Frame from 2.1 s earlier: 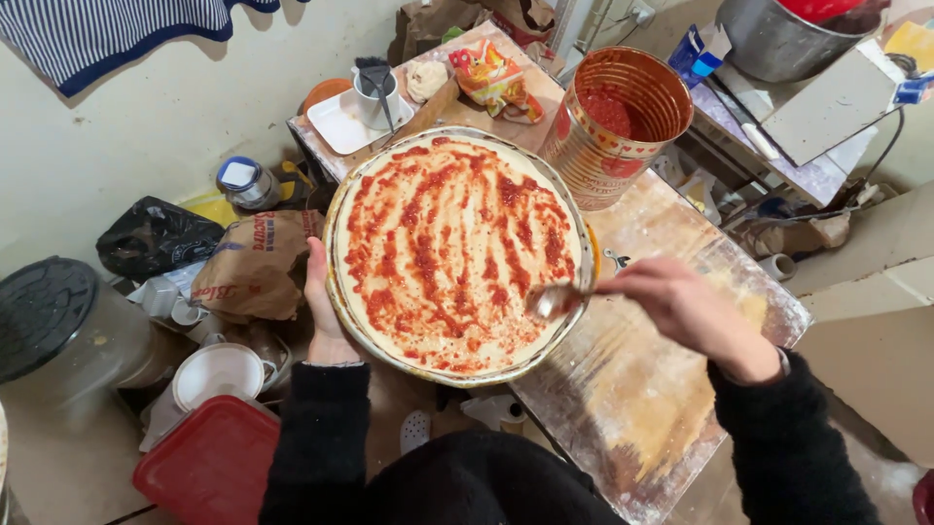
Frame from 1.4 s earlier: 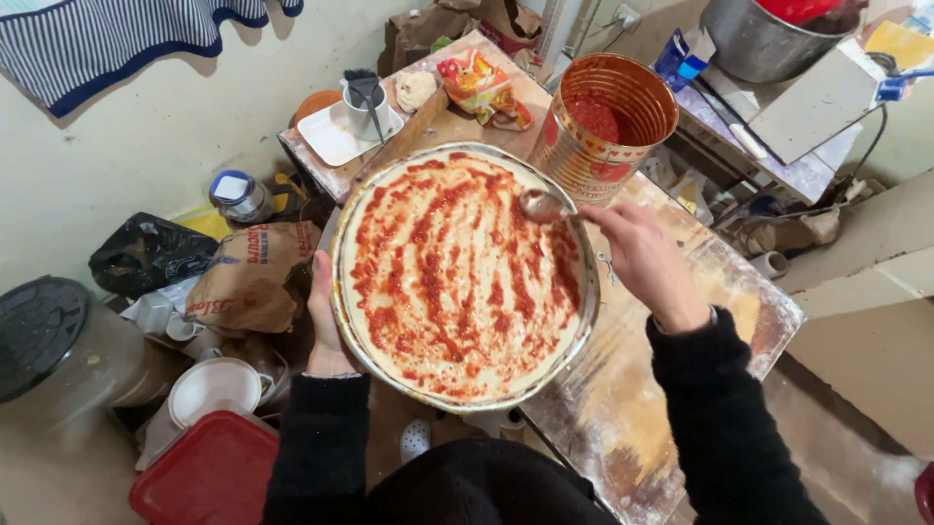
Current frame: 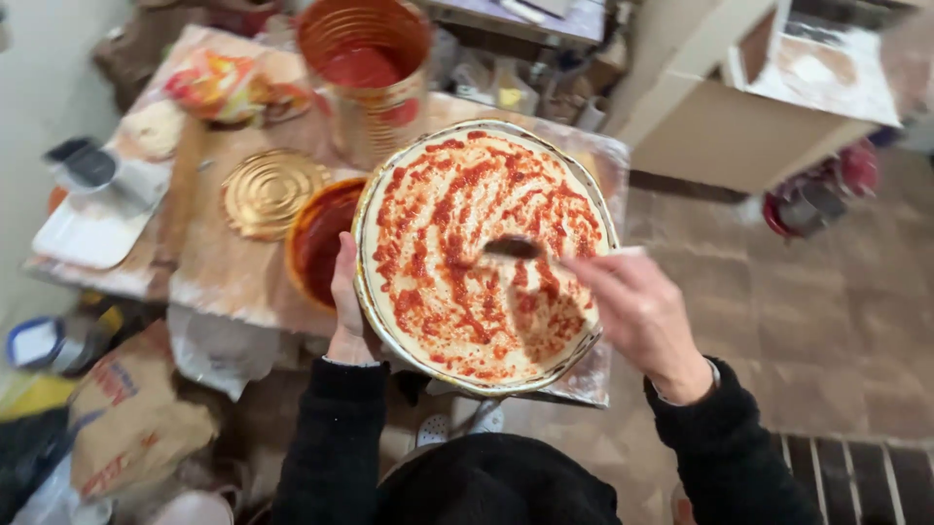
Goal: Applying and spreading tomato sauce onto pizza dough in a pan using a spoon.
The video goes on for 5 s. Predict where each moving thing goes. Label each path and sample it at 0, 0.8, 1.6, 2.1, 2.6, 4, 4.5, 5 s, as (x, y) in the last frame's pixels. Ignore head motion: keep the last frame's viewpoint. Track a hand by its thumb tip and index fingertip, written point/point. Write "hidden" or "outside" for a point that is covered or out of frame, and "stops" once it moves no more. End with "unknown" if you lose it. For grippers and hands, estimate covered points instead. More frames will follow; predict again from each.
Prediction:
round metal pan with pizza dough (first): (485, 257) outside outside hidden hidden hidden hidden hidden
metal spoon: (540, 255) outside hidden hidden hidden outside (105, 441) outside
left hand: (342, 233)/(399, 207) (896, 256)/(926, 267) unknown
right hand: (596, 280)/(572, 251) outside unknown

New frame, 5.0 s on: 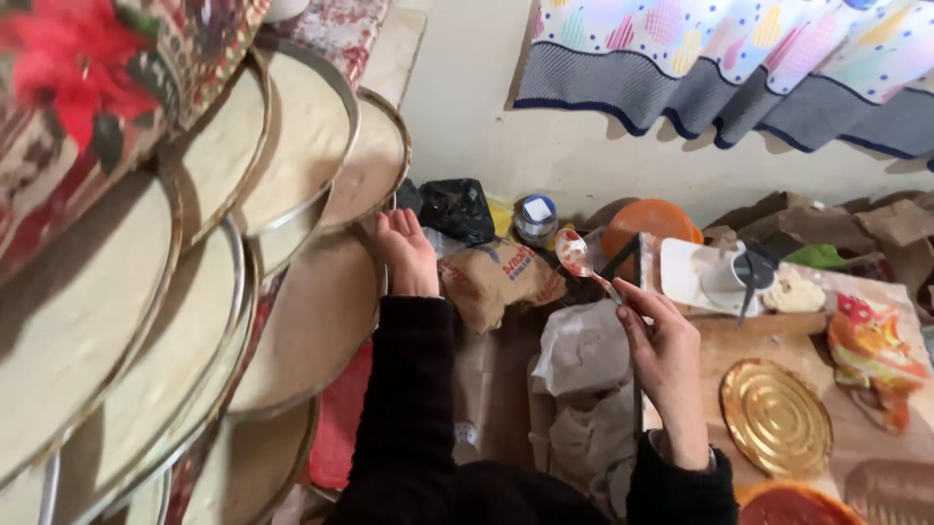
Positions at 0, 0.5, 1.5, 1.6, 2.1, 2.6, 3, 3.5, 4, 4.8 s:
round metal pan with pizza dough (second): (360, 160) (367, 154) (868, 385) (887, 394) (882, 369) (842, 400) outside outside outside outside
metal spoon: (594, 276) (589, 224) outside outside outside outside outside outside outside outside
left hand: (376, 217)/(388, 211) (374, 201)/(371, 196) (671, 362)/(687, 345) (676, 344)/(698, 329) (668, 314)/(694, 296) (676, 319)/(701, 311) (725, 382)/(751, 397) (747, 395)/(785, 428) (747, 394)/(790, 433) (762, 404)/(796, 438)
right hand: (622, 311)/(622, 282) (610, 254)/(610, 227) outside outside outside outside outside outside outside outside

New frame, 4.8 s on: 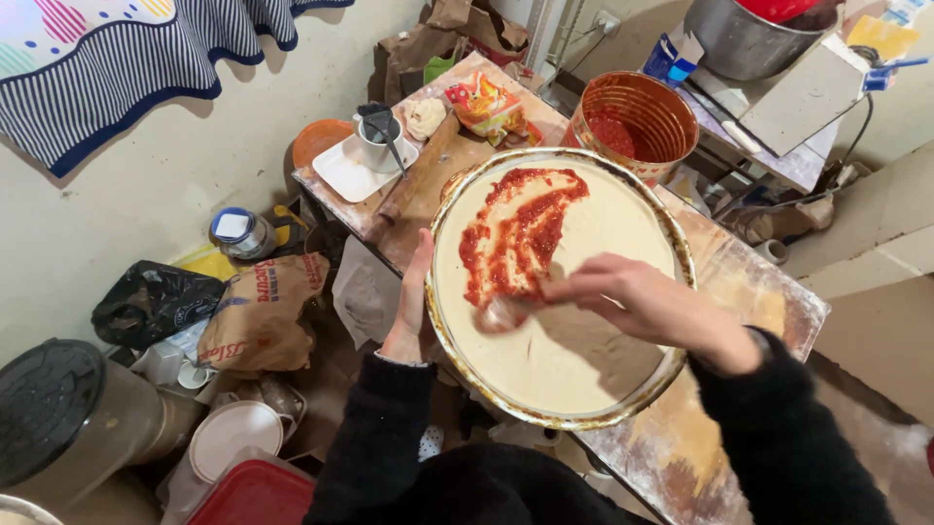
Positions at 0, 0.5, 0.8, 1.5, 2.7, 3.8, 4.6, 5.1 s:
round metal pan with pizza dough (second): (559, 287) (569, 297) (575, 301) (570, 278) (591, 282) (582, 285) (557, 284) (490, 251)
metal spoon: (531, 305) (532, 276) (541, 216) (562, 228) (537, 296) (554, 278) (631, 312) (641, 260)
left hand: (422, 230)/(468, 223) (434, 231)/(482, 225) (439, 235)/(484, 227) (433, 179)/(490, 189) (466, 175)/(517, 188) (454, 195)/(505, 197) (424, 209)/(476, 211) (359, 220)/(411, 196)
right hand: (587, 294)/(548, 275) (591, 270)/(551, 250) (586, 245)/(549, 229) (621, 246)/(589, 223) (606, 280)/(554, 268) (609, 294)/(578, 278) (674, 314)/(639, 298) (674, 294)/(649, 273)

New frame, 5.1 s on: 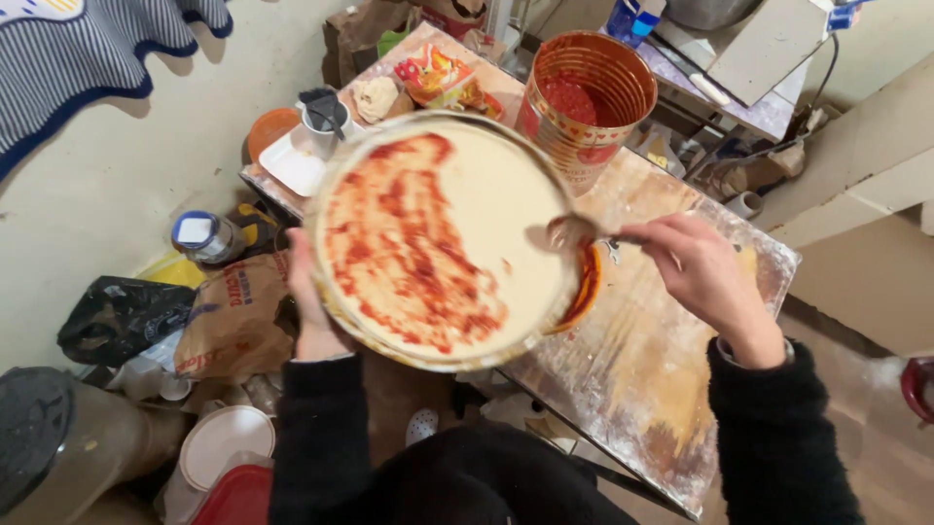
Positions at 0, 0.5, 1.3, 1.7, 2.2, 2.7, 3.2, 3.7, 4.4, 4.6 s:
round metal pan with pizza dough (second): (444, 241) (345, 208) (403, 222) (450, 249) (466, 278) (461, 272) (435, 225) (443, 243) (481, 281) (467, 279)
metal spoon: (601, 235) (573, 273) (607, 266) (563, 183) (547, 150) (572, 173) (544, 282) (530, 267) (541, 169) (537, 250)
left hand: (295, 222)/(353, 190) (204, 272)/(241, 213) (269, 250)/(307, 204) (288, 248)/(349, 215) (283, 254)/(354, 225) (280, 254)/(348, 224) (273, 253)/(327, 207) (278, 258)/(338, 216) (299, 260)/(368, 230) (289, 261)/(363, 229)
right hand: (636, 267)/(610, 248) (594, 275)/(594, 276) (641, 273)/(626, 259) (628, 204)/(593, 190) (601, 150)/(577, 142) (631, 166)/(592, 164) (595, 307)/(574, 281) (585, 282)/(558, 261) (594, 189)/(569, 170) (602, 251)/(572, 231)

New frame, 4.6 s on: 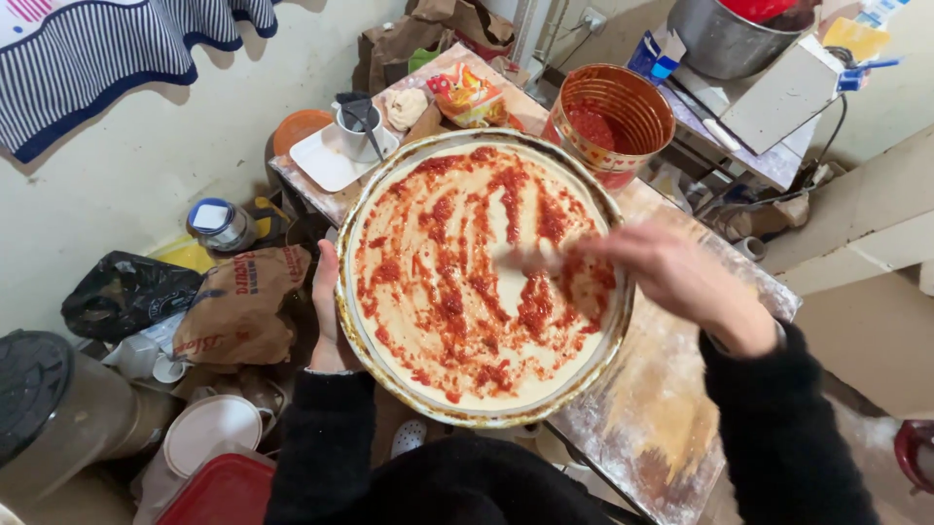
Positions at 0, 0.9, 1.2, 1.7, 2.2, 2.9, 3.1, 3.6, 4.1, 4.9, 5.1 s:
round metal pan with pizza dough (second): (485, 277) (502, 277) (499, 266) (500, 256) (502, 262) (516, 273) (514, 277) (515, 273) (492, 257) (415, 207) (404, 193)
metal spoon: (555, 255) (599, 239) (605, 289) (608, 245) (586, 234) (538, 243) (557, 313) (587, 268) (605, 279) (597, 273) (590, 302)
left hand: (321, 240)/(391, 219) (345, 229)/(408, 213) (348, 228)/(411, 207) (359, 221)/(417, 202) (360, 224)/(418, 206) (378, 221)/(433, 211) (378, 222)/(435, 214) (376, 221)/(434, 214) (365, 223)/(412, 205) (346, 234)/(346, 204) (324, 227)/(332, 198)
right hand: (616, 262)/(590, 241) (646, 266)/(611, 253) (653, 295)/(629, 276) (644, 271)/(627, 254) (623, 262)/(600, 243) (581, 264)/(557, 242) (594, 303)/(568, 294) (628, 297)/(602, 281) (640, 292)/(617, 273) (626, 316)/(619, 294) (613, 350)/(600, 322)

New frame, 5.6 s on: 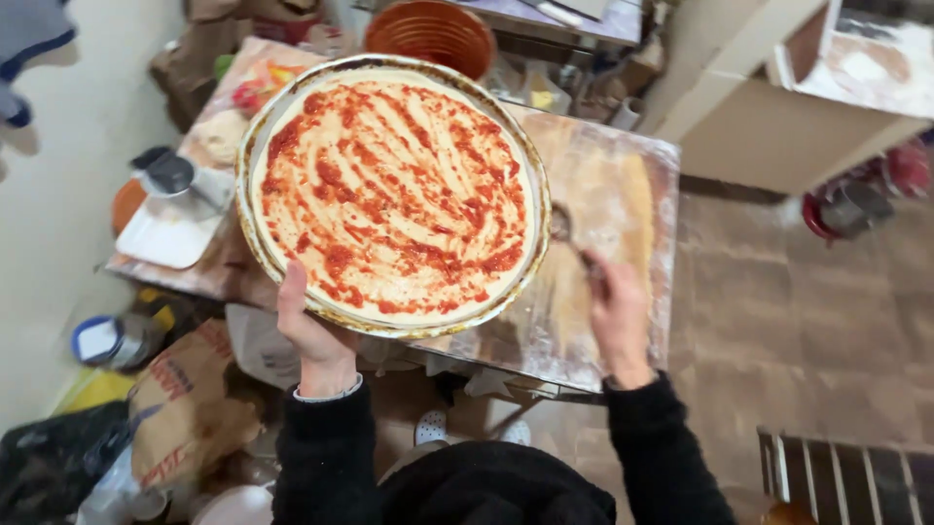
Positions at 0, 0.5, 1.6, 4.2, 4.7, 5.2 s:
round metal pan with pizza dough (second): (393, 195) (868, 326) outside hidden hidden hidden
metal spoon: (574, 245) (886, 391) outside hidden hidden hidden
left hand: (295, 267)/(312, 223) (722, 292)/(741, 280) outside unknown
right hand: (593, 277)/(591, 252) (921, 433)/(923, 399) outside unknown

